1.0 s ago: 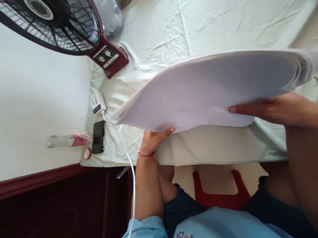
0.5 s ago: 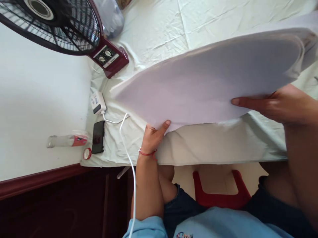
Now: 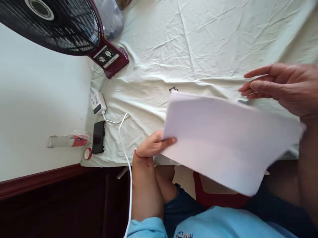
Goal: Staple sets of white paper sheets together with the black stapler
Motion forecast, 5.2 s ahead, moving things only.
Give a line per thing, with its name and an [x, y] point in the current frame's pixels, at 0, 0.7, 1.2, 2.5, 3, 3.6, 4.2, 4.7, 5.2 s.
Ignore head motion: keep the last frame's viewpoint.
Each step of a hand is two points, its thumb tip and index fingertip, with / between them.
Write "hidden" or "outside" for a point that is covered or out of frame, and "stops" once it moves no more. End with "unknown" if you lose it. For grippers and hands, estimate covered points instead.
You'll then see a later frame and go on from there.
stack of white paper sheets: [226, 139] [223, 151] [227, 151] [230, 145] [227, 147] [206, 113] [206, 110] stops
left hand: [178, 139]/[177, 145] [176, 124]/[172, 127] [174, 116]/[173, 112] [169, 120]/[180, 105] [165, 114]/[157, 106] [179, 117]/[179, 118] [176, 114]/[175, 116] [171, 113]/[158, 109] [173, 113]/[171, 116]
right hand: [247, 83]/[243, 79] [211, 120]/[221, 129] [219, 116]/[227, 126] [224, 108]/[223, 112] [214, 115]/[215, 126] [223, 86]/[223, 87] [220, 94]/[220, 87] [224, 91]/[224, 87] [224, 90]/[224, 88]

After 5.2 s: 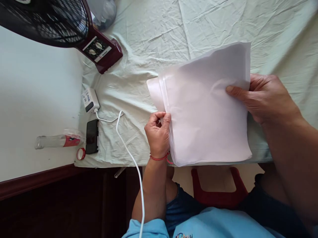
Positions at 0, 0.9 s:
left hand: [170, 112]/[168, 115] [167, 111]/[162, 117]
right hand: [226, 88]/[225, 85] [234, 85]/[235, 85]

